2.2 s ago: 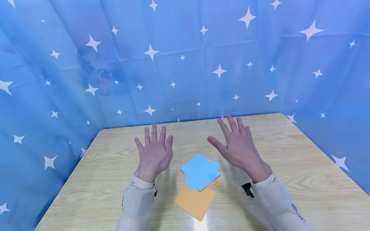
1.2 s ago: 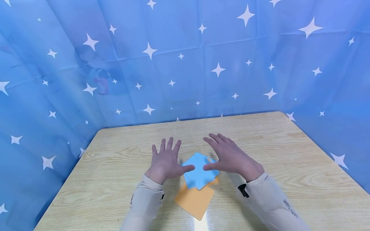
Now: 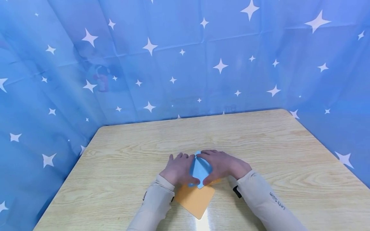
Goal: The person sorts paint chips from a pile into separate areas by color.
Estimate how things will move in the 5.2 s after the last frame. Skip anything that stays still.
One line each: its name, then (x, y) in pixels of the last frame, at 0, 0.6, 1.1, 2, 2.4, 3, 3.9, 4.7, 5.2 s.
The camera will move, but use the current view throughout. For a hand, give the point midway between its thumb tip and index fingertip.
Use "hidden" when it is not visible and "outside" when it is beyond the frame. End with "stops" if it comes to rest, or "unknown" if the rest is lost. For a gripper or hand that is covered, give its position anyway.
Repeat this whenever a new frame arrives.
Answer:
light blue paint chip: (200, 170) (201, 170) (200, 170) (198, 158) (196, 152) (189, 154) (160, 155) (152, 167) (153, 174)
left hand: (201, 169) (202, 168) (203, 173) (199, 158) (197, 153) (191, 155) (162, 156) (153, 170) (154, 175)
right hand: (204, 169) (207, 169) (206, 171) (206, 157) (207, 152) (199, 154) (170, 155) (158, 167) (161, 174)

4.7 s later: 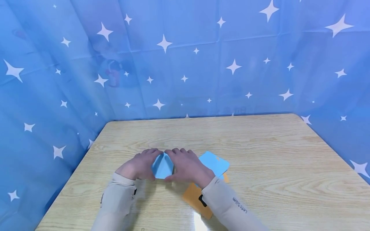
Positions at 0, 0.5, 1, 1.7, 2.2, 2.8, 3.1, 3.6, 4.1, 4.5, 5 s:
left hand: (163, 168) (163, 173) (164, 174) (163, 158) (166, 155) (194, 150) (205, 155) (213, 166) stops
right hand: (169, 166) (170, 173) (171, 174) (174, 158) (188, 148) (214, 145) (223, 150) (215, 166) (216, 167) (214, 167) (220, 169)

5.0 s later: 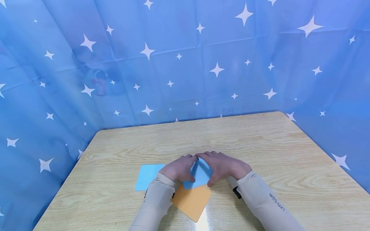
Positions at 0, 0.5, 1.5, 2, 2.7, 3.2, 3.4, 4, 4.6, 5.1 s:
light blue paint chip: (200, 172) (201, 168) (198, 150) (195, 150) (174, 154) (158, 157) (154, 158) (149, 167) (149, 175) (148, 177)
left hand: (202, 170) (204, 169) (199, 151) (195, 152) (175, 155) (158, 158) (154, 159) (148, 168) (149, 175) (151, 173)
right hand: (206, 171) (205, 166) (205, 149) (202, 149) (181, 151) (165, 155) (161, 155) (154, 165) (155, 174) (156, 172)

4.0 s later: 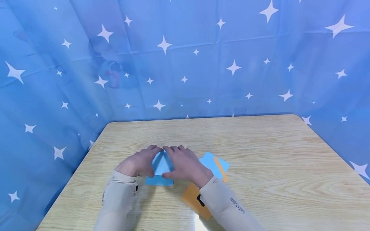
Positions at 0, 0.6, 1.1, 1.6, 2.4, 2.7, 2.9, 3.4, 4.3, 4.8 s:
light blue paint chip: (162, 163) (162, 171) (161, 173) stops
light blue paint chip: (208, 170) (208, 170) (208, 170) (208, 170) (208, 170) (208, 170) (208, 170) (209, 172) (211, 158) (211, 154)
left hand: (161, 164) (161, 170) (163, 169) (175, 161) (202, 162) (206, 168) (208, 171) (210, 173) (212, 160) (213, 155)
right hand: (167, 161) (167, 171) (169, 168) (193, 158) (217, 158) (214, 166) (213, 169) (214, 171) (217, 157) (218, 153)

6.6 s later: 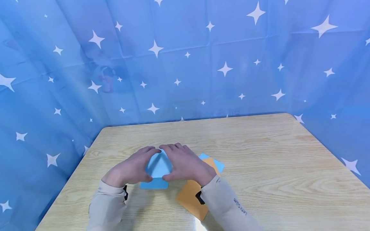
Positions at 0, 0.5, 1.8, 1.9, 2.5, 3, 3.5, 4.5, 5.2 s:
light blue paint chip: (158, 164) (155, 172) (155, 176) stops
left hand: (160, 166) (157, 172) (159, 177) (160, 176) (169, 165) (184, 159) (193, 168) (203, 177) (203, 167)
right hand: (165, 162) (162, 170) (164, 173) (165, 171) (180, 154) (199, 147) (213, 157) (211, 174) (210, 167)

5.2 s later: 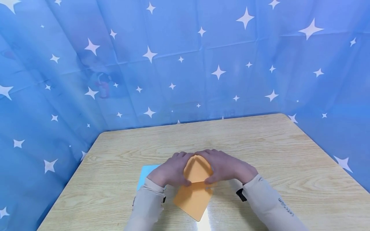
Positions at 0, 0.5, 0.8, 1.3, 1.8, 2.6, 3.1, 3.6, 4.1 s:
orange paint chip: (198, 169) (197, 156) (199, 156) (214, 155) (235, 157) (243, 169) stops
left hand: (197, 169) (195, 158) (198, 158) (212, 156) (234, 159) (243, 172) (241, 174) (230, 165) (207, 160)
right hand: (204, 168) (205, 156) (207, 155) (221, 154) (242, 157) (251, 169) (250, 171) (235, 164) (219, 167)

